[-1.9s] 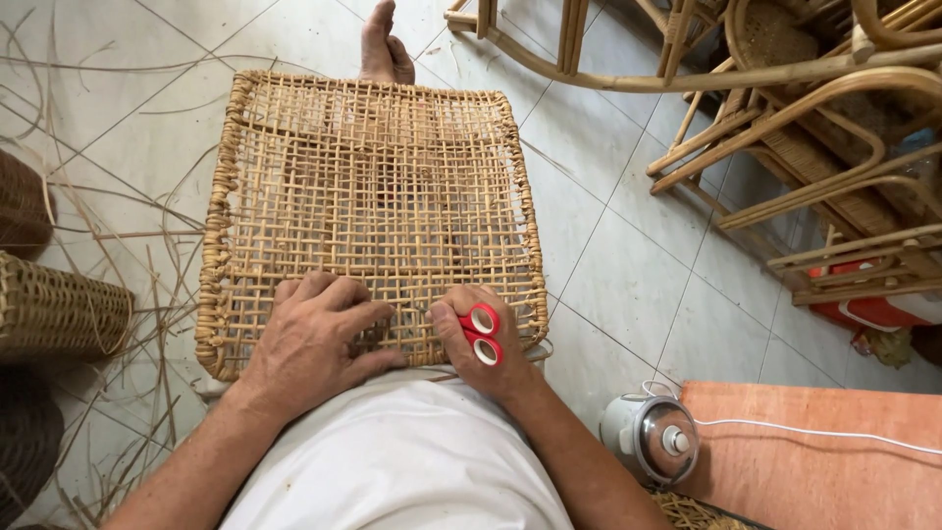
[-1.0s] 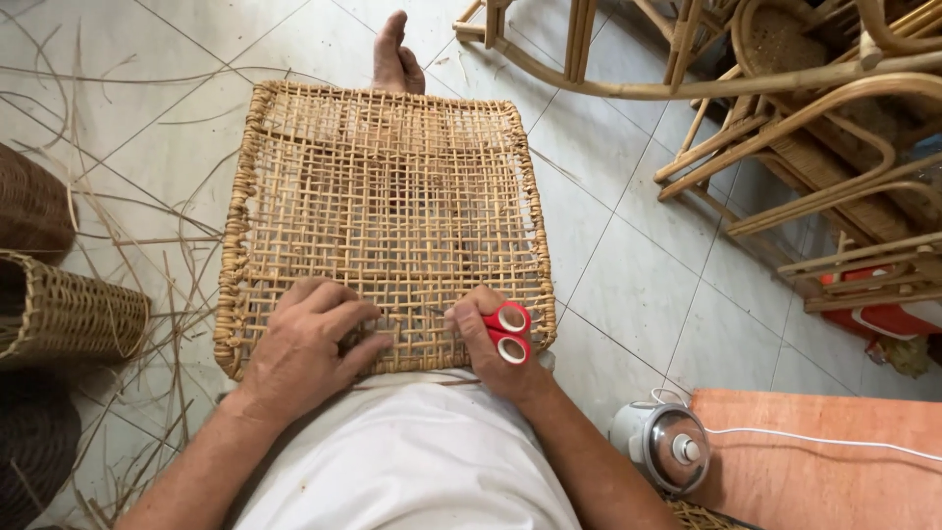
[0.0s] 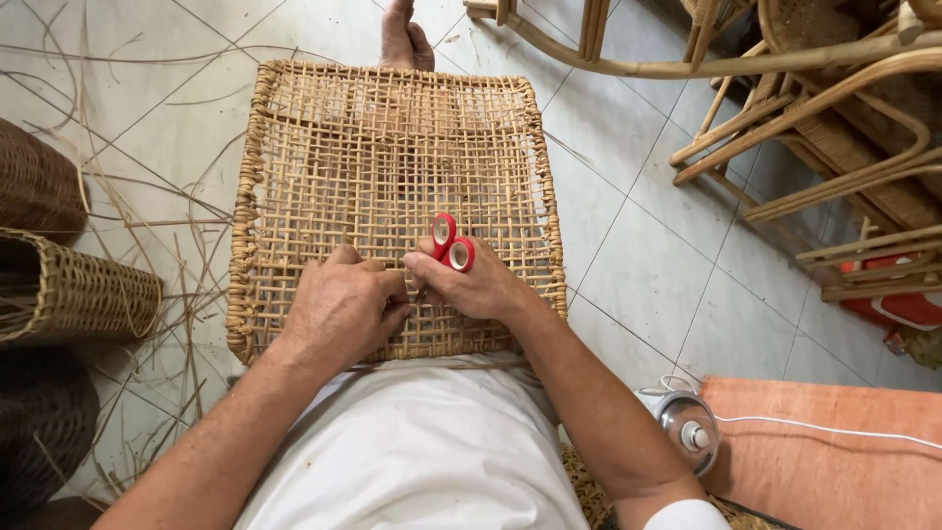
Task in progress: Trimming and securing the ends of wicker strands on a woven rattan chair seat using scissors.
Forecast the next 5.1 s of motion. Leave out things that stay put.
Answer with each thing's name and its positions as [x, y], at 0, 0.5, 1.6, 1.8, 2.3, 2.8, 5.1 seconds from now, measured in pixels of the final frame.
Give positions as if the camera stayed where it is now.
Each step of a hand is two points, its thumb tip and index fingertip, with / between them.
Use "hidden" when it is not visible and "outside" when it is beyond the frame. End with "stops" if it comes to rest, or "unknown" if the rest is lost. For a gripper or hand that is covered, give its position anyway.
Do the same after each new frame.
red-handled scissors: [445, 253] [447, 260] [455, 273] [448, 260] [446, 260] [475, 266] [486, 274]
left hand: [401, 307]/[392, 304] [396, 315]/[385, 313] [395, 324]/[389, 315] [398, 312]/[386, 309] [399, 326]/[385, 319] [393, 335]/[385, 309] [323, 489]/[312, 411]
right hand: [408, 265]/[414, 287] [411, 272]/[413, 296] [418, 274]/[427, 301] [410, 274]/[420, 298] [407, 280]/[417, 303] [430, 258]/[431, 289] [444, 255]/[432, 276]

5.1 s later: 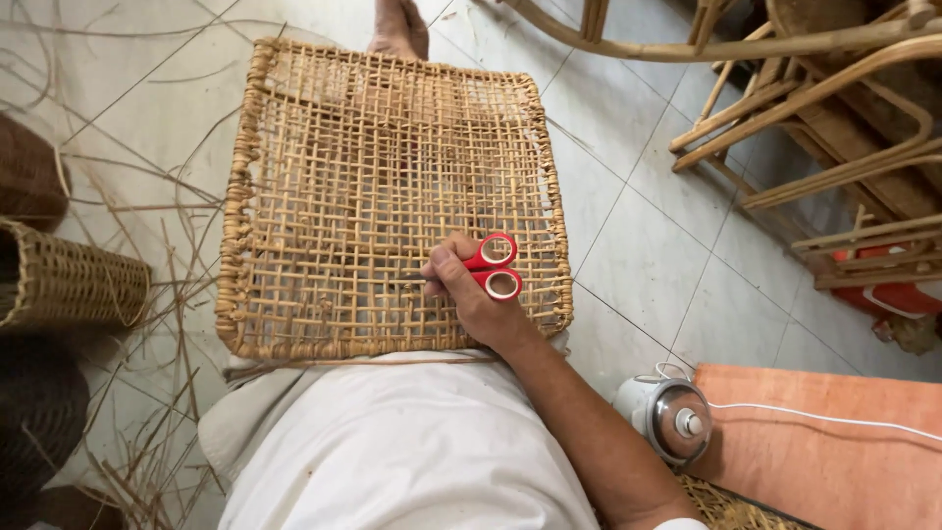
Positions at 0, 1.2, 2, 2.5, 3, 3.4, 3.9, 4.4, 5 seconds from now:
red-handled scissors: [480, 269] [407, 303] [390, 295] [373, 307] [541, 284] [622, 273] [604, 285] [557, 310] [542, 308]
square woven rattan seat: [395, 203] [407, 205] [415, 210] [418, 212] [405, 214] [388, 215] [376, 216] [372, 220] [367, 213]
left hand: [311, 501]/[298, 420] [356, 350]/[330, 306] [326, 341]/[279, 291] [326, 339]/[282, 301] [317, 348]/[267, 278] [300, 367]/[283, 276] [404, 356]/[392, 292] [456, 319]/[440, 305] [447, 298]/[432, 297]
right hand: [436, 251]/[425, 273] [363, 298]/[375, 316] [339, 289]/[346, 305] [326, 303]/[342, 316] [501, 273]/[494, 267] [613, 251]/[593, 252] [581, 260]/[562, 265] [523, 290]/[513, 303] [507, 284]/[511, 309]

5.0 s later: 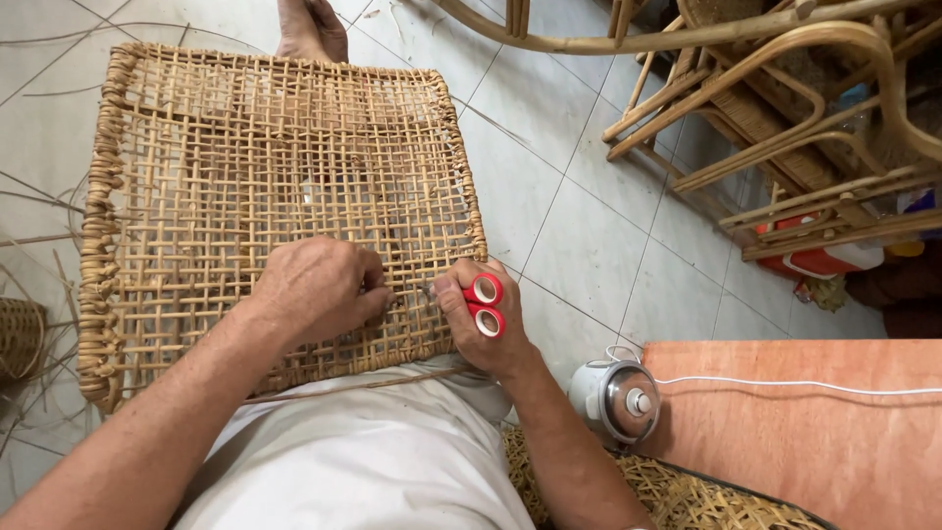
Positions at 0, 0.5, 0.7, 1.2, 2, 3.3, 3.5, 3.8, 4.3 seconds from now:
red-handled scissors: [474, 300] [471, 310] [509, 289] [534, 278] [425, 306] [427, 304] [395, 309] [366, 307] [362, 306]
square woven rattan seat: [287, 209] [282, 217] [291, 216] [289, 205] [307, 205] [319, 211] [318, 212] [322, 210] [323, 205]
left hand: [380, 296]/[365, 295] [375, 302]/[359, 305] [375, 303]/[362, 303] [377, 293]/[360, 295] [322, 311]/[316, 299] [320, 329]/[298, 295] [310, 333]/[285, 301] [301, 318]/[286, 298] [298, 315]/[284, 304]
right hand: [437, 278]/[443, 303] [437, 285]/[438, 308] [483, 263]/[465, 283] [526, 248]/[495, 266] [385, 290]/[385, 301] [385, 288]/[381, 305] [350, 295]/[357, 312] [319, 293]/[332, 306] [315, 292]/[332, 308]

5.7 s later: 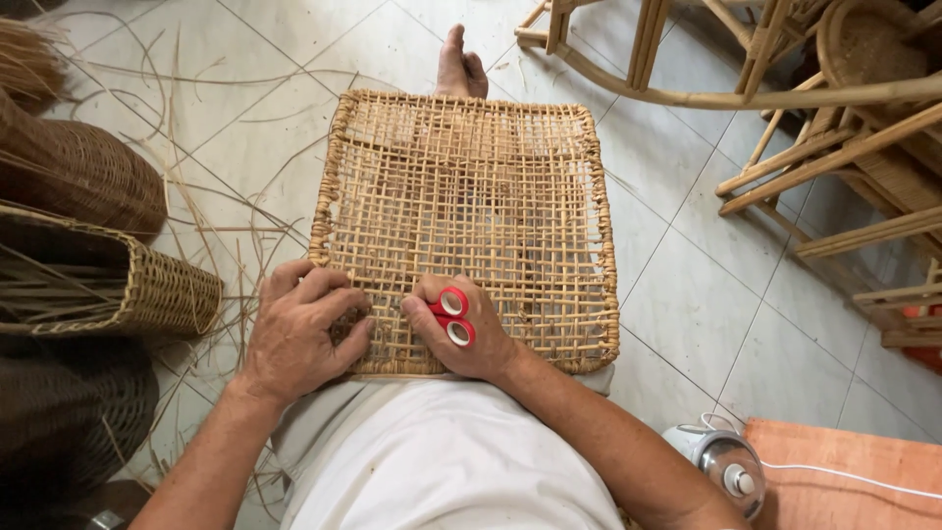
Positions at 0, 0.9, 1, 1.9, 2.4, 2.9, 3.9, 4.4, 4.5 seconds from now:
red-handled scissors: [446, 314] [416, 305] [415, 306] [400, 304] [541, 283] [661, 347] [636, 324] stops
square woven rattan seat: [465, 230] [470, 234] [470, 235] [474, 234] [445, 237] [433, 237] [423, 242] stops
left hand: [375, 317]/[365, 305] [368, 329]/[341, 298] [367, 327]/[341, 300] [369, 328]/[334, 294] [342, 344]/[309, 294] [357, 357]/[343, 276] [526, 351]/[502, 313] stops
right hand: [406, 301]/[416, 319] [376, 296]/[382, 308] [377, 297]/[385, 310] [361, 297]/[365, 306] [496, 272]/[496, 281] [642, 323]/[618, 327] [596, 298]/[581, 317] [593, 305]/[580, 324] [592, 305]/[581, 324]

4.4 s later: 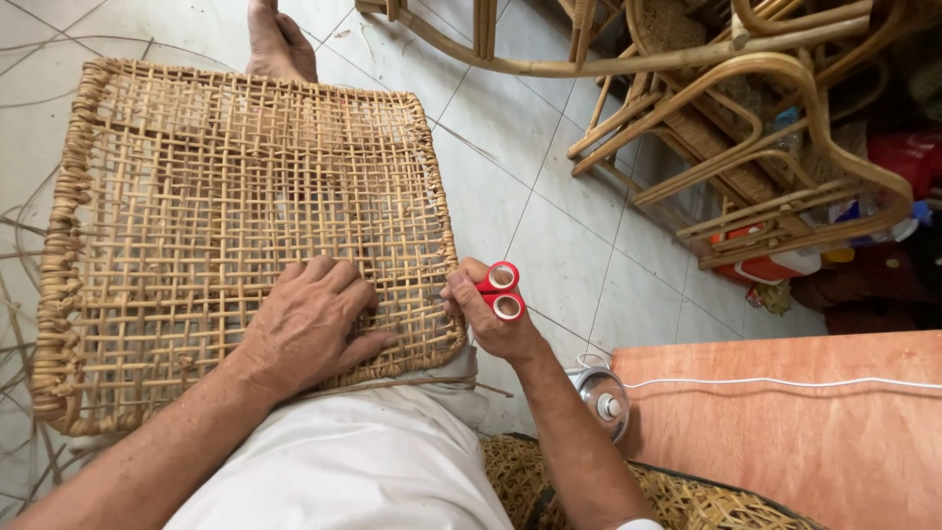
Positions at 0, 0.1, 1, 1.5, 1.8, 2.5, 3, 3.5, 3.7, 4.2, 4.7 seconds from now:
red-handled scissors: [492, 290] [492, 289] [457, 299] [441, 306] [440, 308] [417, 289] [402, 292] [402, 301] [412, 292] [363, 288] [345, 291]
square woven rattan seat: [253, 234] [255, 235] [270, 226] [268, 225] [266, 226] [279, 221] [279, 217] [283, 219] [285, 220] [295, 219] [297, 216]
left hand: [389, 337]/[362, 304] [390, 337]/[363, 305] [362, 334]/[337, 299] [356, 332]/[337, 303] [354, 337]/[336, 305] [328, 333]/[298, 300] [331, 334]/[303, 299] [330, 335]/[302, 300] [317, 337]/[292, 293] [273, 335]/[244, 294] [273, 334]/[241, 303]
right hand: [450, 275]/[442, 296] [450, 276]/[443, 296] [416, 277]/[410, 292] [401, 285]/[408, 309] [396, 290]/[405, 313] [378, 270]/[363, 287] [359, 271]/[359, 292] [361, 278]/[363, 301] [375, 271]/[372, 294] [313, 271]/[314, 290] [289, 274]/[311, 300]

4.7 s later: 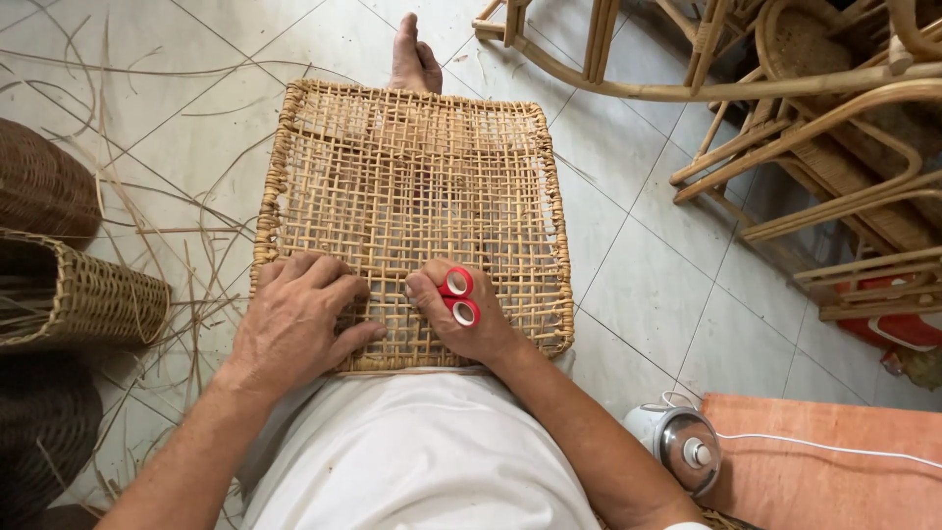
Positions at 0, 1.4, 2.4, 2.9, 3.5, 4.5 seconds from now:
red-handled scissors: [453, 297] [416, 294] [382, 295] [379, 300] [578, 293] [603, 285]
square woven rattan seat: [415, 225] [431, 231] [439, 232] [439, 233] [414, 235] [387, 246]
left hand: [384, 330]/[360, 299] [349, 331]/[327, 293] [326, 322]/[304, 289] [324, 324]/[300, 298] [302, 324]/[264, 243] [283, 344]/[235, 258]
right hand: [408, 277]/[423, 302] [374, 279]/[385, 299] [340, 282]/[351, 299] [337, 287]/[348, 306] [551, 270]/[535, 276] [630, 262]/[568, 260]

